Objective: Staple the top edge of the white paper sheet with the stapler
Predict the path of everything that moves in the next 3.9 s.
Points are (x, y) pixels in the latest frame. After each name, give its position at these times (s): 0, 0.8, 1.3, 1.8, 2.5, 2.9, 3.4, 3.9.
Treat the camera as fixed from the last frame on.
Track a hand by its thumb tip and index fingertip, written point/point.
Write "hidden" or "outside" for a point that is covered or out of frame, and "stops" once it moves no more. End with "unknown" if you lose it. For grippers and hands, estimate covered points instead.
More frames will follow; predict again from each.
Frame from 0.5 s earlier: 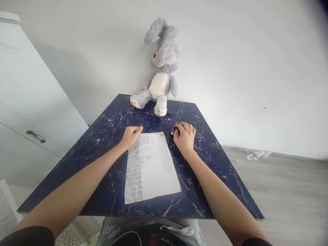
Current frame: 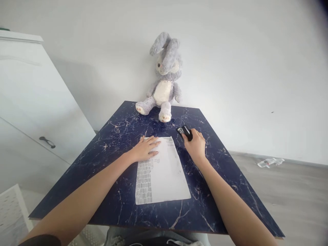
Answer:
white paper sheet: (161, 171) (180, 160) (180, 160) (180, 167) (177, 169) (168, 170) (141, 173) (140, 174)
black stapler with orange button: (186, 133) (181, 144) (185, 147) (182, 154) (151, 157) stops
left hand: (158, 151)/(161, 143) (136, 132)/(130, 138) (140, 141)/(133, 143) (142, 145)/(134, 146) (166, 162)/(170, 149) (159, 149)/(158, 147) (142, 150)/(147, 139) (139, 144)/(140, 139)
right hand: (184, 136)/(186, 136) (178, 141)/(181, 144) (181, 147)/(184, 147) (182, 156)/(183, 155) (187, 138)/(185, 134) (179, 140)/(179, 136) (160, 145)/(160, 138) (147, 135)/(144, 130)

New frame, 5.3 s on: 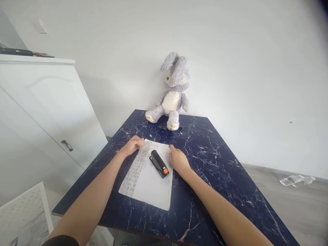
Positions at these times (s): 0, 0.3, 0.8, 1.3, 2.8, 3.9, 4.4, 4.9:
white paper sheet: (150, 176) (150, 174) (171, 176) (171, 174) stops
black stapler with orange button: (159, 163) (159, 163) (159, 163) (159, 163) (173, 158) (170, 149) (173, 154) (169, 152)
left hand: (144, 139)/(135, 145) (146, 143)/(135, 148) (160, 167)/(147, 162) (159, 151)/(147, 154) (153, 136)/(163, 143) (163, 142)/(163, 141) (157, 136)/(156, 135) (171, 147)/(171, 145)
right hand: (172, 153)/(169, 148) (176, 156)/(169, 148) (185, 150)/(179, 143) (180, 148)/(180, 146) (181, 140)/(177, 150) (178, 150)/(167, 146) (172, 154)/(173, 148) (170, 152)/(166, 149)

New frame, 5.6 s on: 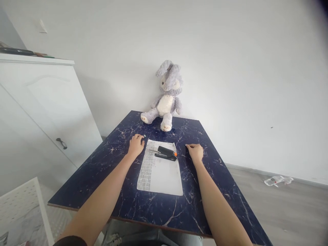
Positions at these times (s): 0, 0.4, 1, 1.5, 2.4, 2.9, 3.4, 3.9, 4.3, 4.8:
small strip of staples: (186, 146) (187, 146) (181, 145) (177, 144) (176, 145) (175, 145) (175, 145) (175, 145) (175, 145) hidden
left hand: (143, 141)/(144, 138) (146, 143)/(147, 137) (141, 142)/(145, 141) (146, 139)/(148, 139) (158, 154)/(157, 148) (158, 155)/(158, 148) (159, 155)/(157, 148) (159, 155)/(157, 150) (158, 155)/(157, 150) (151, 137)/(156, 140)
right hand: (188, 145)/(187, 146) (188, 146)/(187, 146) (185, 142)/(183, 143) (177, 146)/(175, 147) (176, 146)/(175, 147) (176, 147)/(174, 148) (176, 147)/(174, 148) (176, 147)/(174, 148) (176, 147)/(174, 148) (166, 157)/(163, 149)

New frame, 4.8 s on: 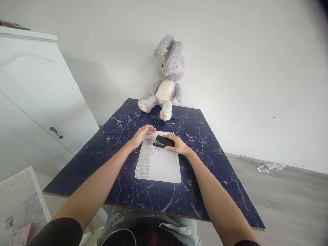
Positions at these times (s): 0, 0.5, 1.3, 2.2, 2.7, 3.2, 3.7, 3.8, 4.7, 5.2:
black stapler with orange button: (165, 142) (157, 146) (151, 148) (151, 149) (156, 145) (157, 144) (155, 146) (154, 146) (160, 141) (166, 141)
left hand: (149, 126)/(154, 129) (140, 121)/(153, 128) (142, 126)/(149, 129) (148, 131)/(152, 134) (146, 128)/(151, 132) (145, 130)/(149, 133) (147, 132)/(151, 137) (147, 132)/(151, 137) (154, 129)/(156, 133) (159, 143)/(161, 138)
right hand: (164, 146)/(161, 138) (155, 147)/(154, 143) (146, 150)/(147, 146) (146, 150)/(147, 146) (152, 146)/(153, 143) (153, 144)/(154, 142) (150, 147)/(151, 143) (150, 147)/(150, 143) (160, 140)/(159, 137) (166, 139)/(164, 137)

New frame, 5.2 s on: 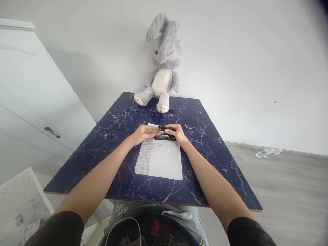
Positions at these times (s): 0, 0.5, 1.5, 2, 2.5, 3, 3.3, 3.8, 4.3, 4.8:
white paper sheet: (160, 152) (160, 152) (150, 155) stops
black stapler with orange button: (165, 133) (164, 133) (174, 123) (174, 125) (172, 126) (176, 126) (176, 127) (176, 131) (176, 132) (175, 133)
left hand: (157, 136)/(159, 131) (159, 134)/(159, 131) (164, 145)/(169, 137) (164, 143)/(167, 135) (164, 144)/(167, 136) (163, 141)/(166, 135) (162, 141)/(166, 134) (162, 142)/(169, 135) (162, 145)/(170, 138) (163, 145)/(172, 138)
right hand: (164, 131)/(162, 129) (163, 131)/(162, 129) (177, 120)/(178, 118) (175, 125)/(175, 122) (173, 125)/(173, 121) (179, 129)/(176, 121) (180, 130)/(177, 122) (179, 132)/(175, 127) (179, 132)/(175, 129) (175, 128)/(175, 132)

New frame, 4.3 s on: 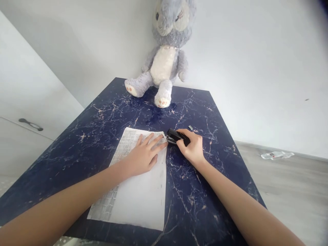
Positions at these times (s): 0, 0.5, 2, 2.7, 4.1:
black stapler with orange button: (177, 138) (175, 141) (174, 141) (173, 141) (167, 144)
left hand: (157, 154)/(168, 145) (158, 155)/(171, 146) (166, 164)/(175, 151) (165, 166)/(175, 153) unknown
right hand: (181, 140)/(175, 134) (176, 134)/(175, 139) (176, 133)/(179, 144) (176, 133)/(180, 145) (167, 139)/(163, 138)

